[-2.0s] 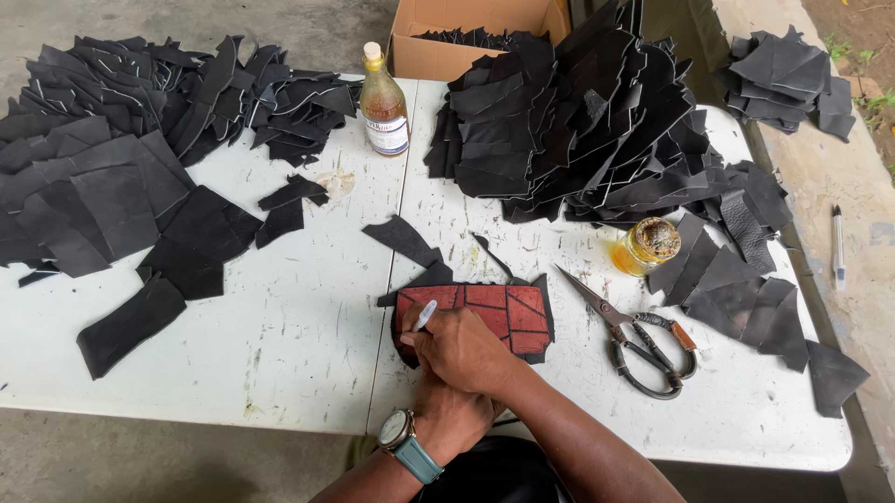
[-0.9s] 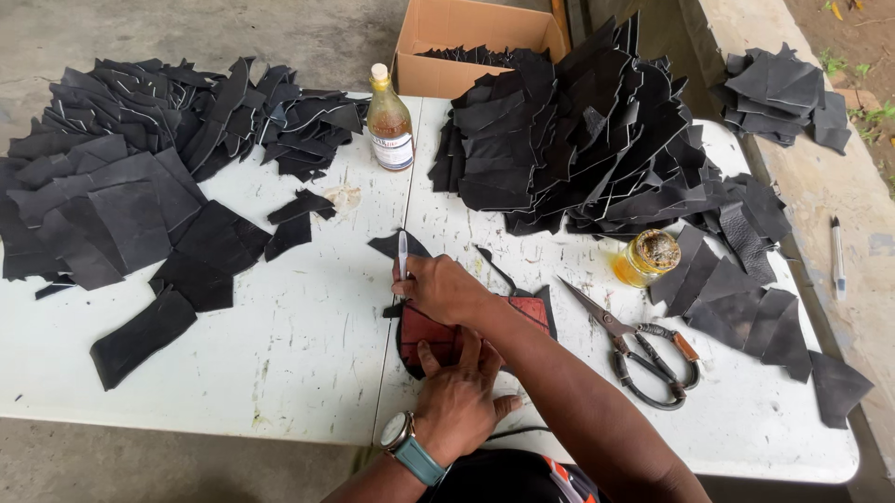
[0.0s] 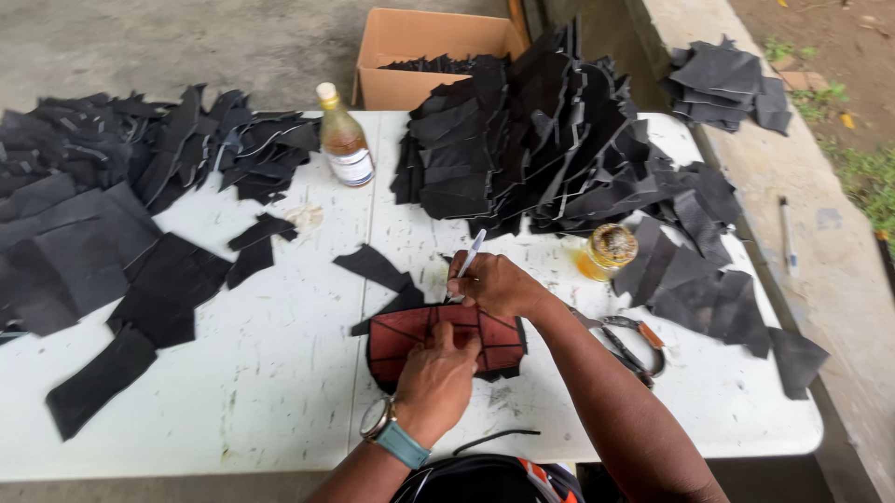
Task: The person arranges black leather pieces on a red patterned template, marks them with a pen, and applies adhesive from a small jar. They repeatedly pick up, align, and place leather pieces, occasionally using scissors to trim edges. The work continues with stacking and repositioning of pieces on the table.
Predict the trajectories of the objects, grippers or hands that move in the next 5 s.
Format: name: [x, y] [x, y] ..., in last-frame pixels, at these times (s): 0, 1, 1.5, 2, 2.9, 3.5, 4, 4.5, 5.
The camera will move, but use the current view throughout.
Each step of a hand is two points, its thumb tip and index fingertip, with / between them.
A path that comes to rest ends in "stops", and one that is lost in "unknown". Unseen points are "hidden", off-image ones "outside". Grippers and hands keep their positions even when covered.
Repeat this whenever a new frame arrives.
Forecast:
white marking pen: [468, 260] [552, 311] [509, 296] [537, 308] [570, 290] [582, 178] [473, 276] [493, 288] [466, 314]
red patterned template: [445, 342] [444, 332] [467, 359] [295, 330] [284, 356] stops
rounded black leather patchwork panel: [406, 303] [407, 291] [447, 319] [469, 340] [479, 273] [485, 160] [462, 154] stops
pointed black leather scrap: [371, 265] [371, 265] [371, 265] [371, 265] [371, 265] [371, 265] [410, 280] [395, 277] [374, 266]
left hand: [473, 362]/[470, 348] [476, 354]/[489, 315] [460, 411]/[435, 326] [331, 345]/[299, 334] [402, 281]/[440, 268] [345, 158]/[376, 140] [396, 292]/[401, 258] [406, 289]/[401, 263] [297, 331]/[258, 295]
right hand: [449, 283]/[458, 287] [541, 338]/[537, 332] [509, 337]/[515, 301] [510, 334]/[521, 317] [539, 318]/[532, 278] [537, 195]/[525, 179] [474, 297]/[493, 295] [484, 297]/[500, 309] [460, 330]/[480, 313]

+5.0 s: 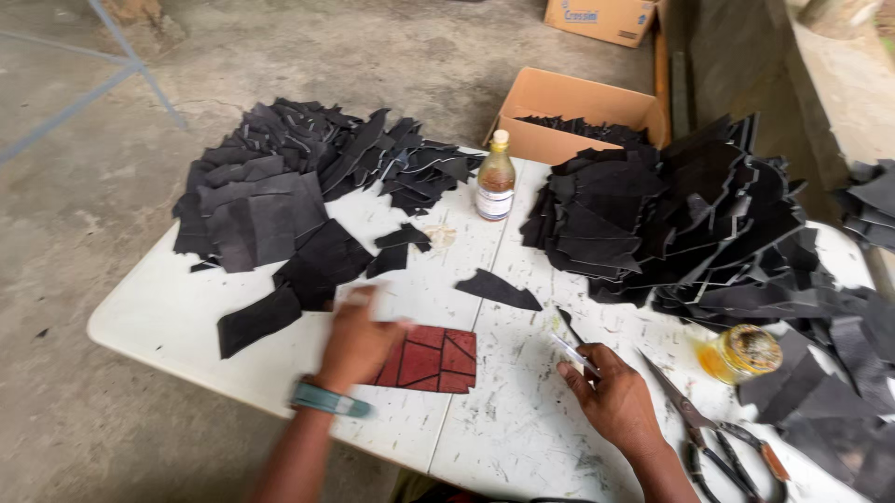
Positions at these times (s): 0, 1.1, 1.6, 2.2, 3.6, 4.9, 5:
white marking pen: [573, 355] hidden [673, 432] stops
angular black leather patchwork panel: [323, 263] [323, 263] [540, 382] [546, 381] [572, 377] [591, 399] [592, 398]
oblong black leather piece: [259, 321] [437, 410] [441, 388] [461, 371] [449, 364] [413, 358] [413, 358]
left hand: [412, 324]/[387, 283] [447, 391]/[433, 352] [437, 399]/[424, 343] [435, 371]/[441, 358] [468, 357]/[450, 316] [509, 391]/[514, 354] [509, 385]/[514, 347]
right hand: [562, 369]/[583, 359] [632, 416]/[633, 386] [585, 404]/[604, 373] [584, 400]/[592, 363] [622, 390]/[617, 365] [638, 399]/[646, 378] [636, 397]/[640, 379]

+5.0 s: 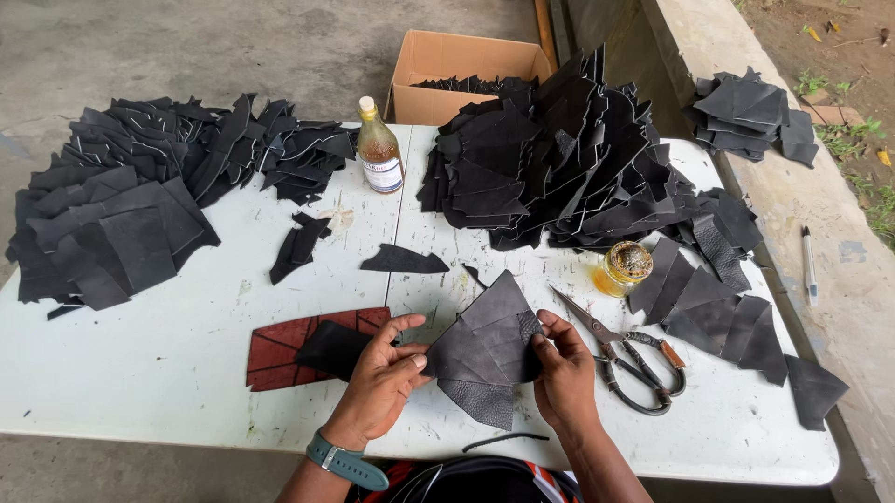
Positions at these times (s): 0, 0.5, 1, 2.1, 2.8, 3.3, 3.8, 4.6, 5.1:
red patterned template: [308, 348] [308, 348] [308, 348] [308, 348] [308, 348] [308, 348] [308, 348] [306, 386] [295, 363]
angular black leather patchwork panel: [488, 349] [423, 342] [182, 291] [153, 351] stops
oblong black leather piece: [336, 349] [336, 349] [336, 349] [336, 349] [336, 349] [336, 349] [327, 391] [354, 336] [520, 333]
bunch of small black leather scraps: [280, 148] [280, 148] [280, 148] [280, 148] [276, 214] [287, 254] [311, 258] stops
left hand: [421, 358]/[422, 322] [372, 353]/[363, 330] [165, 289]/[133, 280] [269, 149]/[261, 157] [309, 199]/[317, 187] [339, 240]/[346, 228] [292, 256]/[290, 233] [306, 367]/[272, 342] [344, 360]/[316, 329]
right hand: [539, 339]/[540, 322] [478, 334]/[487, 303] [387, 270]/[396, 242] [316, 238]/[328, 214] [321, 266]/[323, 215] [363, 300]/[360, 259] [353, 422]/[360, 357] [388, 346]/[383, 319] [534, 339]/[532, 335]

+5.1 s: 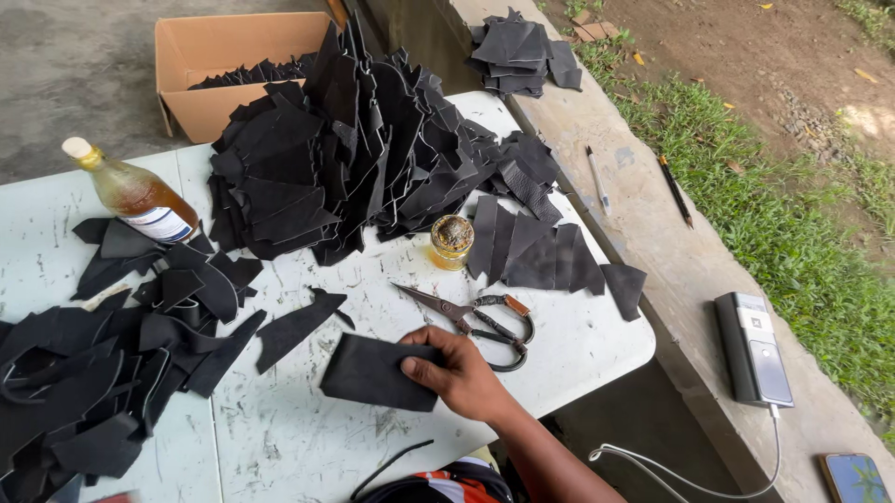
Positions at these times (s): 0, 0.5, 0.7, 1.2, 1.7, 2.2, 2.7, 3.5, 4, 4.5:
white marking pen: [394, 366] [394, 366] [394, 366] [394, 366] [394, 366] [390, 338] [386, 308] [389, 300] stops
red patterned template: [115, 497] [199, 472] [115, 483] [136, 468] [182, 465] [182, 465] [182, 465] [182, 465] [80, 479] [324, 424]
oblong black leather piece: [380, 373] [326, 346] [255, 304] stops
long black leather patchwork panel: [534, 251] [534, 251] [534, 251] [558, 239] [497, 304] [342, 424] [342, 424] [342, 424] [338, 429] [348, 467]
small triangular black leather piece: [624, 288] [624, 288] [624, 288] [624, 288] [624, 288] [624, 288] [583, 276] [389, 349] [366, 358] [366, 358]
left hand: [192, 459]/[138, 438] [166, 489]/[113, 464] [172, 490]/[122, 459] [279, 448]/[240, 399] [391, 455]/[412, 427] [272, 327]/[278, 304] [419, 341]/[414, 334] [280, 465]/[241, 409] outside [276, 424]/[269, 400]
right hand: [403, 363]/[402, 356] [373, 358]/[376, 322] [457, 316]/[448, 276] [600, 241]/[629, 237] [571, 315]/[574, 286] [521, 300]/[532, 269] [568, 273]/[589, 261] [409, 327]/[410, 292] [384, 471]/[371, 400] [404, 387]/[411, 335]

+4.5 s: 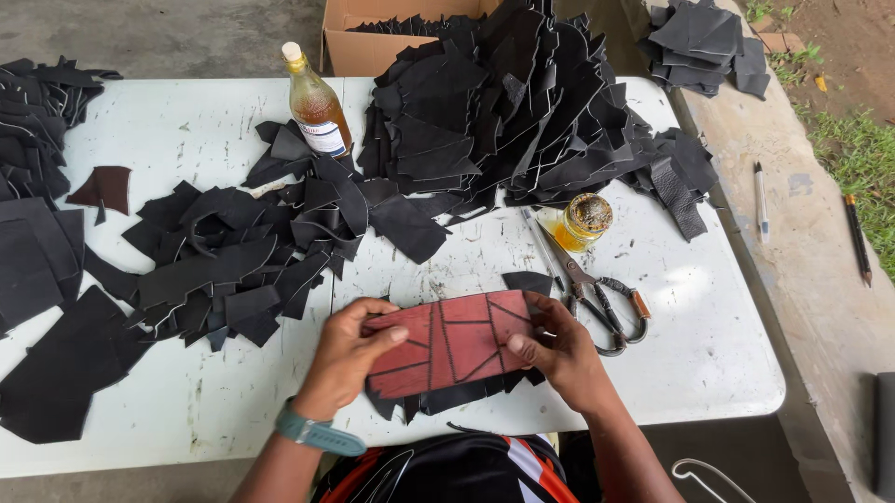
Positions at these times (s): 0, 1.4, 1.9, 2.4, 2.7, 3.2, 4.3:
red patterned template: [449, 342] [499, 344] [570, 318] stops
long black leather patchwork panel: [450, 391] [403, 362] [434, 368] [426, 370] [431, 366] [432, 370] [435, 379]
left hand: [400, 334]/[397, 314] [395, 375]/[391, 326] [392, 349]/[399, 338] [411, 345]/[410, 324] [408, 342]/[410, 330] [412, 344]/[409, 325] [415, 342]/[413, 337]
right hand: [519, 336]/[529, 296] [572, 323]/[586, 300] [440, 342]/[441, 289] [437, 340]/[438, 320] [440, 343]/[449, 331] [439, 344]/[439, 324] [430, 336]/[434, 330]

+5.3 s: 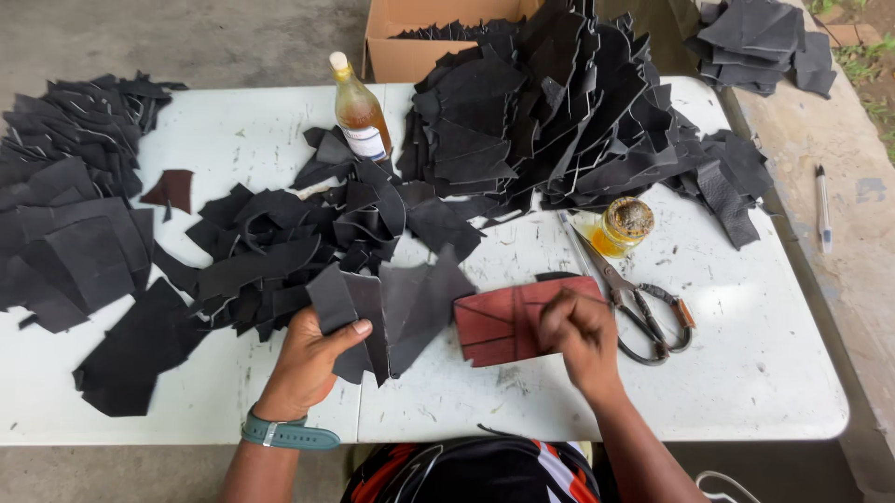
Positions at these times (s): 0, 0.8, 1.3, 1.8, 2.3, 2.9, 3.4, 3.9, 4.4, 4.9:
red patterned template: [527, 321] [541, 343] stops
long black leather patchwork panel: [393, 314] [457, 294] [473, 294] [475, 278] [475, 287] [474, 293] [476, 293] [466, 292] [501, 282] [491, 310]
left hand: [371, 329]/[377, 311] [434, 337]/[427, 297] [431, 329]/[419, 296] [441, 333]/[444, 315] [446, 331]/[438, 303] [440, 350]/[430, 291] [445, 345]/[431, 294] [449, 330]/[448, 307] [464, 325]/[443, 290] [450, 364]/[446, 306]
right hand: [539, 323]/[537, 329] [468, 329]/[473, 297] [452, 333]/[472, 301] [474, 330]/[478, 299] [467, 337]/[475, 305] [462, 355]/[460, 329] [459, 350]/[459, 330] [468, 337]/[465, 311] [475, 335]/[480, 338] [473, 329]/[467, 329]

